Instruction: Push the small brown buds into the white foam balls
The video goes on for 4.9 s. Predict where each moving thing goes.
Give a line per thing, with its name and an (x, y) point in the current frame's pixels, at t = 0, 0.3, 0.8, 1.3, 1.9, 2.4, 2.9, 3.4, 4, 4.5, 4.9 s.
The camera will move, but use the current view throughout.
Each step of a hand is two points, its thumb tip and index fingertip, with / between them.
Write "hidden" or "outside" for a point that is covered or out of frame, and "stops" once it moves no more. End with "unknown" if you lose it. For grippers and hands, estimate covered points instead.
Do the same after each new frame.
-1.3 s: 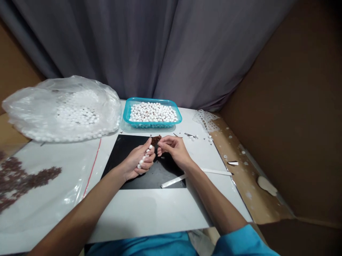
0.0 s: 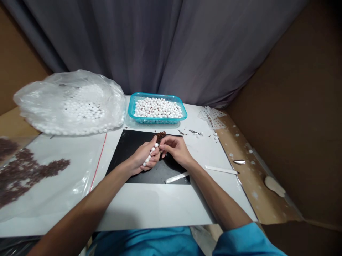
handful of white foam balls: (148, 159) (147, 159) (148, 160) (147, 158) (148, 160) (150, 158) (149, 159) (149, 158) (140, 153) (136, 150) (133, 147)
white foam ball: (156, 145) (156, 145) (156, 146) (154, 143) (155, 145) (156, 145) (156, 147) (154, 145) (159, 107) hidden hidden
left hand: (158, 135)/(153, 153) (158, 136)/(152, 153) (160, 137)/(152, 154) (158, 135)/(152, 152) (158, 135)/(151, 154) (160, 136)/(151, 156) (160, 138)/(150, 158) (155, 132)/(152, 151) (144, 138)/(142, 143) (138, 138)/(133, 142) (138, 137)/(132, 141)
right hand: (160, 146)/(161, 146) (159, 146)/(160, 146) (160, 145)/(160, 147) (159, 145)/(160, 144) (158, 146)/(159, 146) (158, 147)/(160, 147) (157, 148)/(159, 148) (157, 144)/(156, 143) (158, 109)/(157, 103) (146, 157)/(148, 158) (142, 159)/(142, 160)

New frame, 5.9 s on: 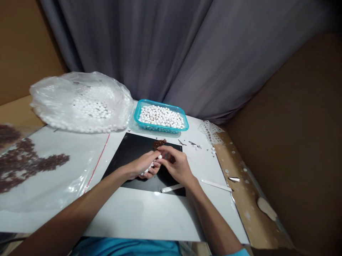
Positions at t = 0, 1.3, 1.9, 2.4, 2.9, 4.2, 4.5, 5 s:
handful of white foam balls: (148, 169) (143, 157) (149, 161) (150, 165) (149, 167) (150, 164) (145, 158) (141, 156)
white foam ball: (160, 156) hidden (157, 149) (158, 150) (159, 152) (160, 151) (170, 144) (170, 148)
left hand: (164, 150)/(156, 163) (154, 138)/(147, 148) (161, 141)/(154, 154) (161, 142)/(155, 158) (164, 144)/(154, 159) (159, 141)/(154, 160) (156, 144)/(149, 152) (151, 143)/(145, 148)
right hand: (159, 159)/(159, 149) (161, 149)/(159, 150) (161, 151)/(161, 151) (162, 150)/(163, 151) (162, 152)/(163, 153) (163, 151)/(160, 149) (171, 146)/(169, 141) (169, 146)/(168, 145)

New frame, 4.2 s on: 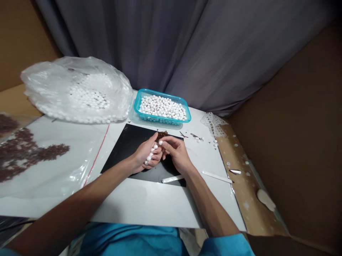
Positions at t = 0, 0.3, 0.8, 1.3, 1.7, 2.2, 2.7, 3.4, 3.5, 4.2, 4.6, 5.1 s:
handful of white foam balls: (150, 156) (145, 149) (141, 147) (139, 141) (139, 140) (145, 148) (151, 156) (154, 156) (154, 155) (139, 144) (135, 140) (134, 139)
white foam ball: (160, 142) (170, 136) (170, 140) (173, 116) hidden hidden hidden hidden hidden hidden hidden hidden
white foam ball: hidden hidden hidden hidden (140, 130) (152, 136) (159, 144) (159, 145) (159, 143) (157, 116) (154, 103) (161, 102)
small brown bud: hidden hidden hidden hidden (158, 139) (164, 144) (161, 144) hidden hidden hidden hidden hidden
left hand: (159, 133)/(154, 151) (156, 135)/(149, 144) (151, 135)/(145, 140) (148, 128)/(148, 132) (144, 123)/(141, 135) (155, 129)/(152, 141) (161, 133)/(157, 151) (161, 134)/(156, 151) (161, 134)/(156, 151) (144, 127)/(141, 136) (139, 125)/(136, 133) (136, 123)/(137, 131)
right hand: (163, 143)/(160, 141) (171, 137)/(169, 133) (170, 137)/(169, 137) (172, 118)/(171, 116) (162, 140)/(160, 141) (166, 141)/(166, 144) (162, 143)/(163, 145) (161, 142)/(161, 143) (161, 142)/(161, 141) (159, 114)/(158, 114) (158, 102)/(157, 100) (162, 101)/(161, 102)

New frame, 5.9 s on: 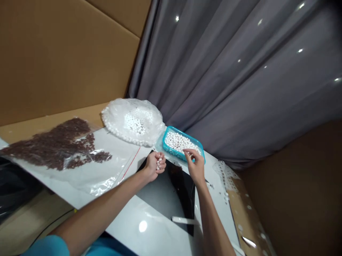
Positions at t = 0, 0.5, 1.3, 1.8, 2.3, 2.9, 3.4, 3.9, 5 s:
handful of white foam balls: (158, 165) (157, 164) (161, 168) (164, 174) (166, 179) (169, 183) stops
white foam ball: hidden hidden (166, 156) (170, 161) (174, 167) (179, 173) stops
left hand: (161, 157)/(160, 157) (163, 154)/(161, 154) (168, 154)/(167, 161) (175, 162)/(172, 168) (178, 163)/(174, 171) (182, 167)/(174, 179) (183, 167)/(175, 180) (183, 170)/(172, 179) (182, 168)/(172, 179)
right hand: (185, 153)/(182, 151) (176, 177)/(173, 173) (178, 175)/(176, 176) (183, 173)/(182, 172) (181, 176)/(180, 175) stops

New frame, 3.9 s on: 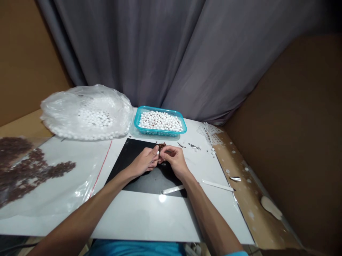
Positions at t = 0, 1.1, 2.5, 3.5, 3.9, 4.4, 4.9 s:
handful of white foam balls: (151, 165) (151, 164) hidden (139, 152) (139, 157) (145, 161) (149, 165)
white foam ball: hidden hidden hidden hidden (138, 144) (152, 146) (155, 150)
small brown bud: hidden hidden hidden hidden (152, 154) (160, 150) (158, 151)
left hand: (159, 146)/(153, 159) (158, 145)/(153, 158) (161, 150)/(156, 165) (141, 140)/(140, 141) (140, 137)/(140, 146) (153, 139)/(154, 152) (156, 142)/(154, 157)
right hand: (160, 154)/(161, 153) (159, 154)/(160, 153) (158, 156)/(159, 157) (158, 139)/(158, 141) (153, 153)/(153, 154) (161, 150)/(163, 148) (159, 151)/(159, 152)

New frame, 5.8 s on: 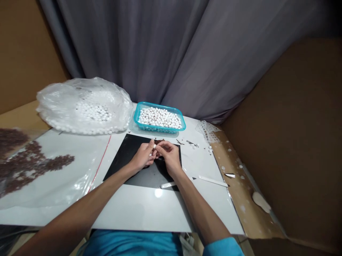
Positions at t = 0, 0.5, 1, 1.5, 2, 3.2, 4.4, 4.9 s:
handful of white foam balls: hidden hidden (135, 150) (135, 150) (139, 152) (144, 156) (151, 159) (150, 161)
white foam ball: (154, 146) (155, 145) (155, 123) (156, 117) hidden hidden hidden hidden
left hand: (155, 139)/(153, 155) (153, 136)/(153, 151) (140, 142)/(143, 139) (140, 140)/(143, 137) (143, 145)/(146, 141) (154, 141)/(151, 147) (161, 143)/(155, 153) (161, 145)/(154, 154)
right hand: (156, 146)/(157, 146) (157, 146)/(156, 143) (155, 123)/(155, 122) (157, 118)/(155, 116) (161, 144)/(159, 144) (165, 148)/(162, 148) (159, 148)/(159, 149) (159, 148)/(159, 149)

